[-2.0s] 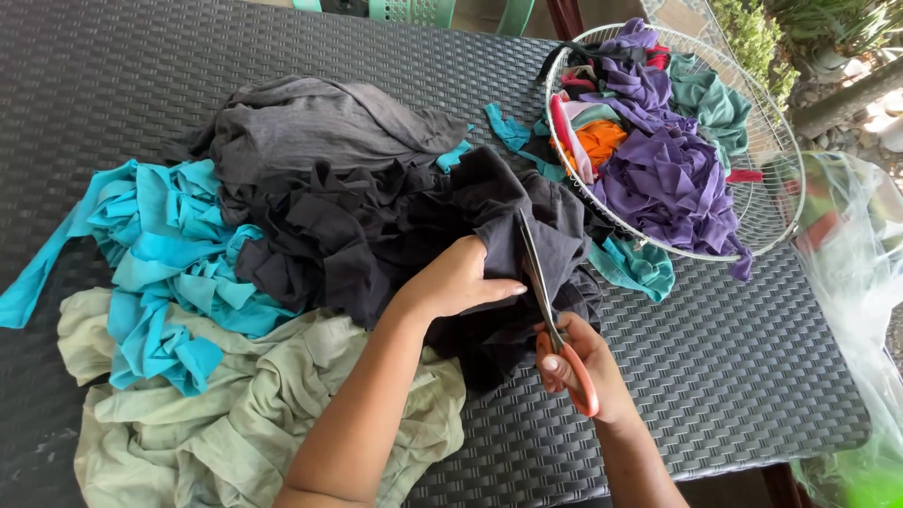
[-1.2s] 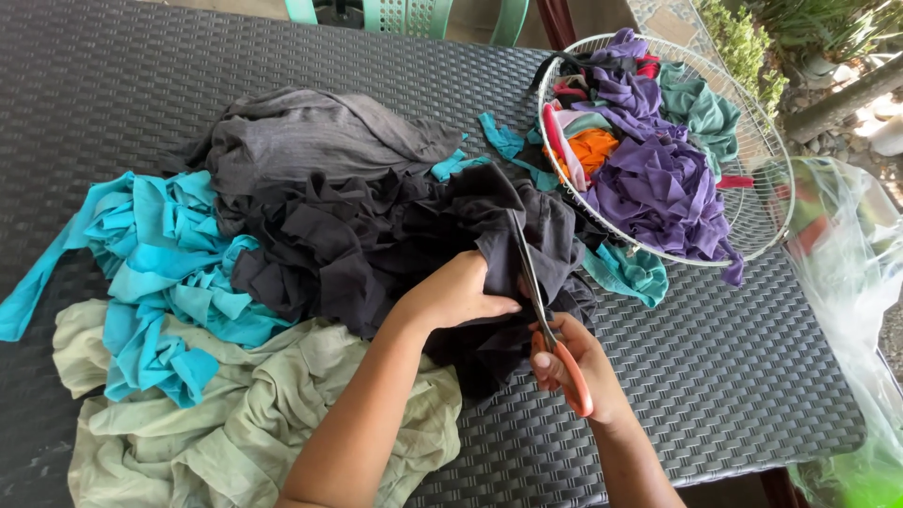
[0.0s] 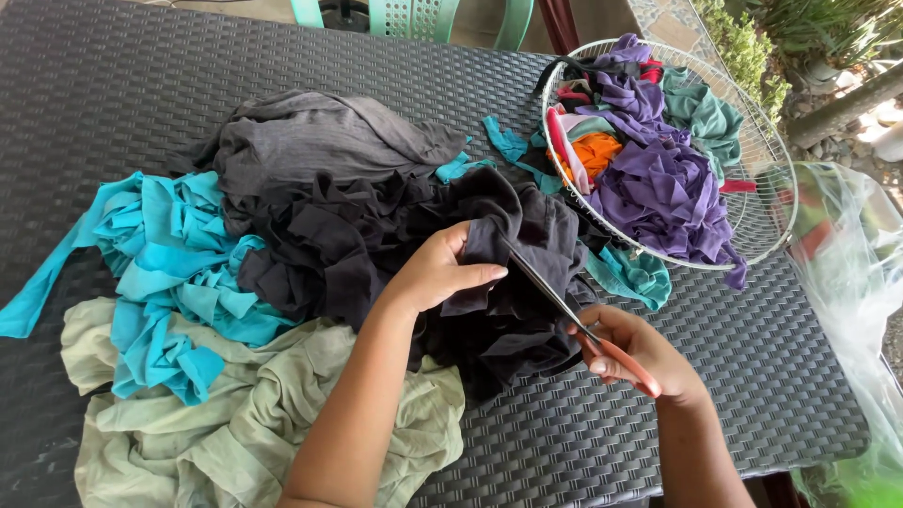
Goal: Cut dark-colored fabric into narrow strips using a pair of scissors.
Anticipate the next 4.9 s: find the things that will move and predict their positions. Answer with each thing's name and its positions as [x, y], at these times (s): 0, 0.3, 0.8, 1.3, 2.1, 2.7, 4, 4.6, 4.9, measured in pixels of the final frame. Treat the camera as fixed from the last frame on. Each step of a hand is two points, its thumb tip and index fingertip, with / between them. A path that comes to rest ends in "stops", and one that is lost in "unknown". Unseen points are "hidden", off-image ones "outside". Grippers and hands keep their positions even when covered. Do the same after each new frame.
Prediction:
orange-handled scissors: [583, 329] [583, 321] [582, 313] [565, 306] [574, 316] [588, 315] [573, 255] [589, 258] [593, 259]
narrow dark fabric strip: hidden hidden hidden hidden hidden [470, 320] [459, 321] [337, 202] [342, 246]
left hand: [501, 274]/[503, 249] [500, 292]/[510, 255] [504, 291]/[513, 253] [505, 299]/[514, 252] [493, 324]/[515, 293] [488, 343]/[506, 319] [492, 334]/[490, 314] [341, 192]/[330, 187] [417, 248]/[405, 222]
right hand: [588, 370]/[571, 333] [587, 364]/[576, 326] [591, 356]/[572, 312] [584, 346]/[561, 319] [590, 355]/[568, 326] [603, 357]/[577, 318] [558, 281]/[559, 263] [568, 279]/[569, 265] [557, 297]/[571, 261]

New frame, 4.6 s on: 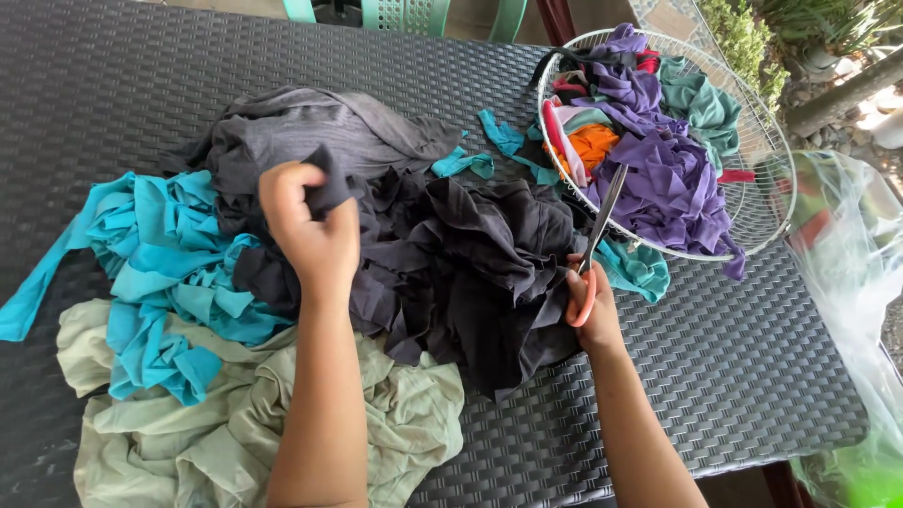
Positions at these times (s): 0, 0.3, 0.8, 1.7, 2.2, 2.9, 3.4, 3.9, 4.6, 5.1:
orange-handled scissors: [590, 251] [594, 253] [619, 163] [594, 275] [549, 368] [606, 295] [547, 214] [604, 223] [564, 363] [555, 356]
large dark fabric piece: [502, 277] [503, 276] [508, 251] [500, 261] [517, 259] [510, 245] [497, 242] [507, 237] stops
narrow dark fabric strip: [333, 198] [339, 241] [339, 241] [339, 241] [339, 241] hidden hidden hidden hidden hidden
left hand: [337, 187]/[326, 182] [415, 243]/[403, 216] [551, 330]/[500, 322] [526, 284]/[485, 319] [504, 241]/[520, 241] [521, 265]/[518, 278] [522, 287]/[513, 306] [476, 225]/[510, 242] [510, 243]/[515, 232] [510, 239]/[508, 239]
right hand: [569, 273]/[570, 259] [558, 291]/[572, 255] [572, 207]/[589, 178] [573, 317]/[579, 273] [558, 389]/[539, 365] [600, 322]/[601, 283] [542, 232]/[556, 214] [587, 249]/[595, 217] [568, 387]/[545, 367] [554, 373]/[533, 360]

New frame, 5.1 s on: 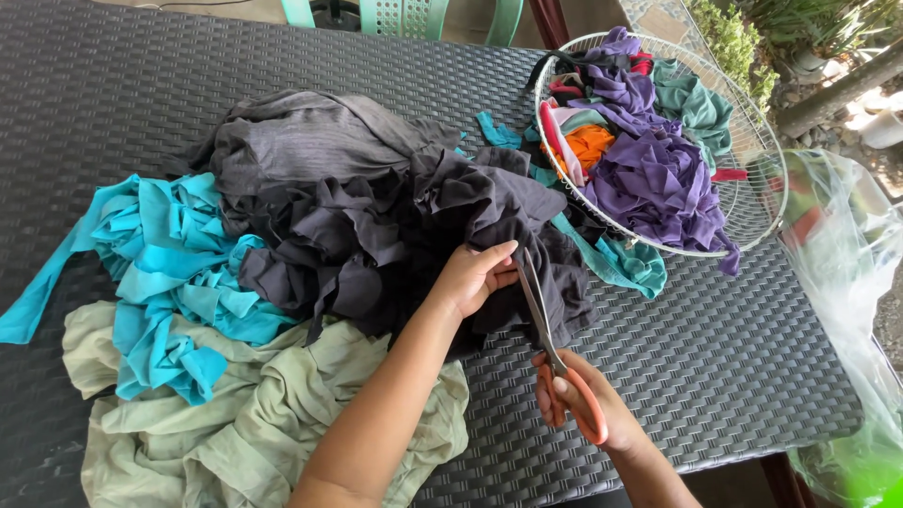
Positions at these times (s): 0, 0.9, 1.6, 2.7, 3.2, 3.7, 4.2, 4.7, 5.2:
orange-handled scissors: [555, 358] [539, 353] [546, 354] [533, 357] [528, 353] [534, 326] [538, 323] stops
left hand: [508, 244]/[506, 243] [501, 242]/[501, 242] [490, 231]/[486, 238] [489, 249]/[473, 269] [504, 247]/[505, 238] [517, 264]/[518, 263] [520, 267]/[519, 257] [516, 271]/[520, 250] [518, 274]/[521, 240]
right hand: [554, 375]/[533, 362] [533, 371]/[520, 356] [534, 375]/[529, 357] [525, 377]/[513, 360] [520, 371]/[508, 353] [539, 345]/[508, 330] [548, 339]/[514, 333] [552, 345]/[514, 341] [559, 343]/[516, 333]

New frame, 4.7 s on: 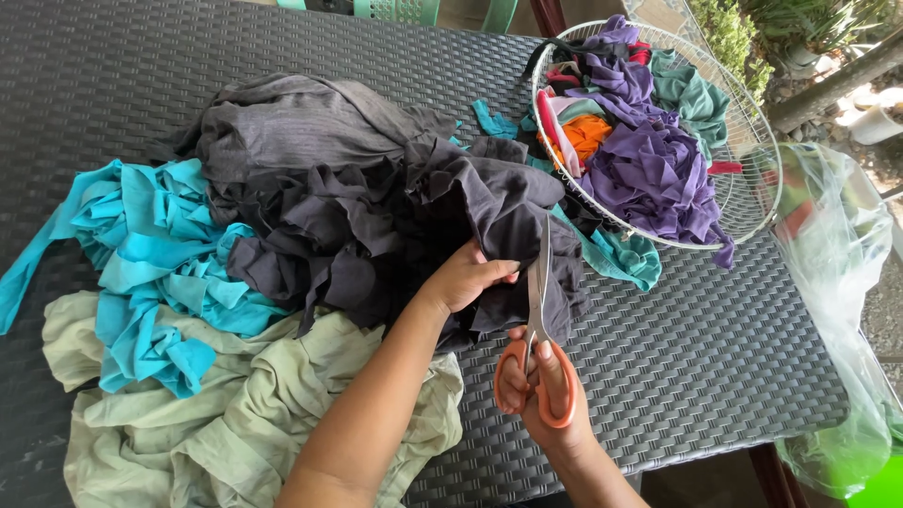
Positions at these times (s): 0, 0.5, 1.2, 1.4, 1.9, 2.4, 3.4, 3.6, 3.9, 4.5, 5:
orange-handled scissors: [536, 327] [539, 322] [537, 320] [536, 321] [532, 315] [569, 359] [563, 346] [560, 345] [552, 336] stops
left hand: [514, 266]/[518, 244] [515, 269]/[518, 234] [517, 272]/[521, 249] [510, 269]/[516, 254] [504, 273]/[511, 262] [484, 227]/[497, 217] [495, 257]/[489, 229] [473, 246]/[477, 232] [469, 253]/[480, 242] [490, 269]/[493, 226] [506, 288]/[503, 226]
right hand: [550, 341]/[511, 336] [557, 339]/[513, 328] [550, 333]/[514, 331] [548, 336]/[512, 335] [545, 329]/[511, 330] [581, 382]/[550, 378] [569, 366]/[548, 357] [567, 366]/[545, 354] [566, 361]/[538, 348] [567, 358]/[534, 350] [562, 363]/[529, 347]

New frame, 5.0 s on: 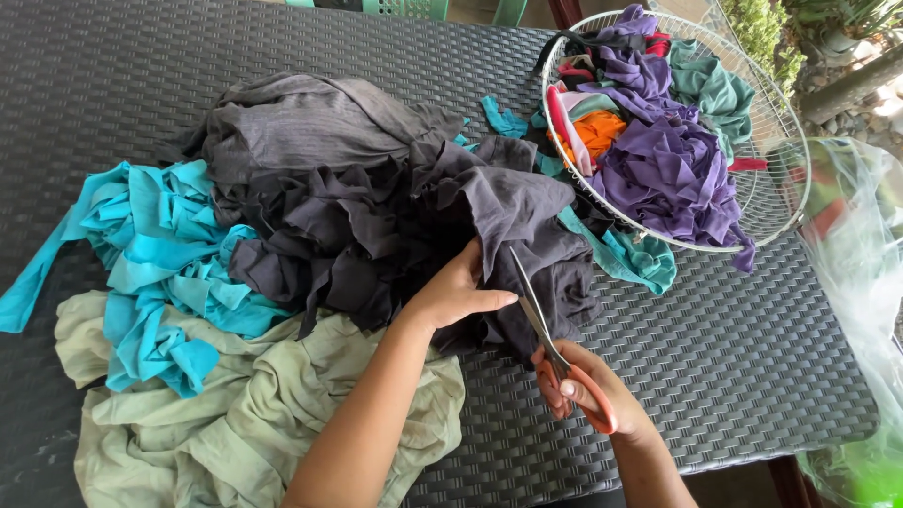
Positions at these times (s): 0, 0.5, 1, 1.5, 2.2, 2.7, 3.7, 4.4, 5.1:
left hand: [510, 300]/[508, 235] [503, 254]/[506, 239] [490, 242]/[493, 230] [464, 224]/[477, 227] [494, 242]/[492, 217] [517, 290]/[510, 222] [519, 289]/[516, 223] [522, 304]/[518, 227] [522, 296]/[521, 240]

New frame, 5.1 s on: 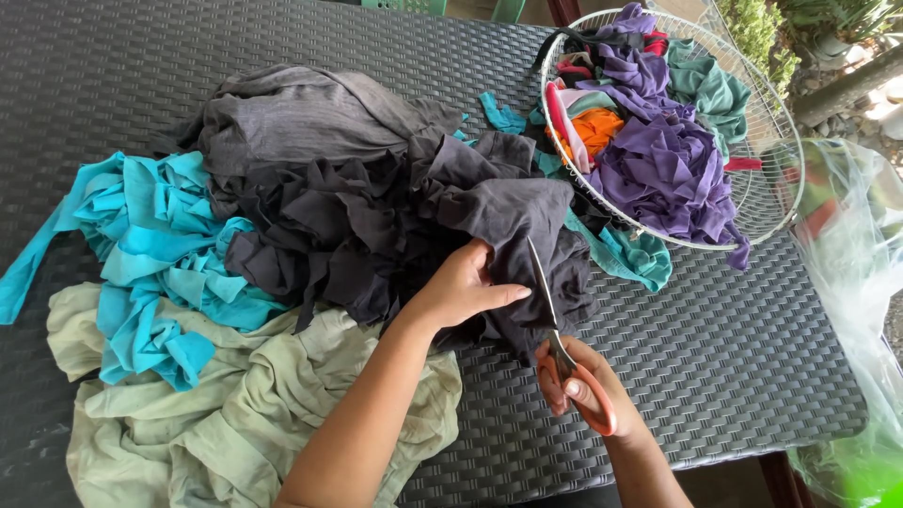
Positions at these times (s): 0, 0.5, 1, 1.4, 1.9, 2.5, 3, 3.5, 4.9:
left hand: [522, 296]/[522, 239] [521, 302]/[521, 249] [522, 308]/[524, 252] [483, 228]/[481, 260] [521, 299]/[522, 247] [519, 306]/[523, 249] [523, 315]/[527, 262] [513, 301]/[513, 257] [509, 304]/[511, 241]

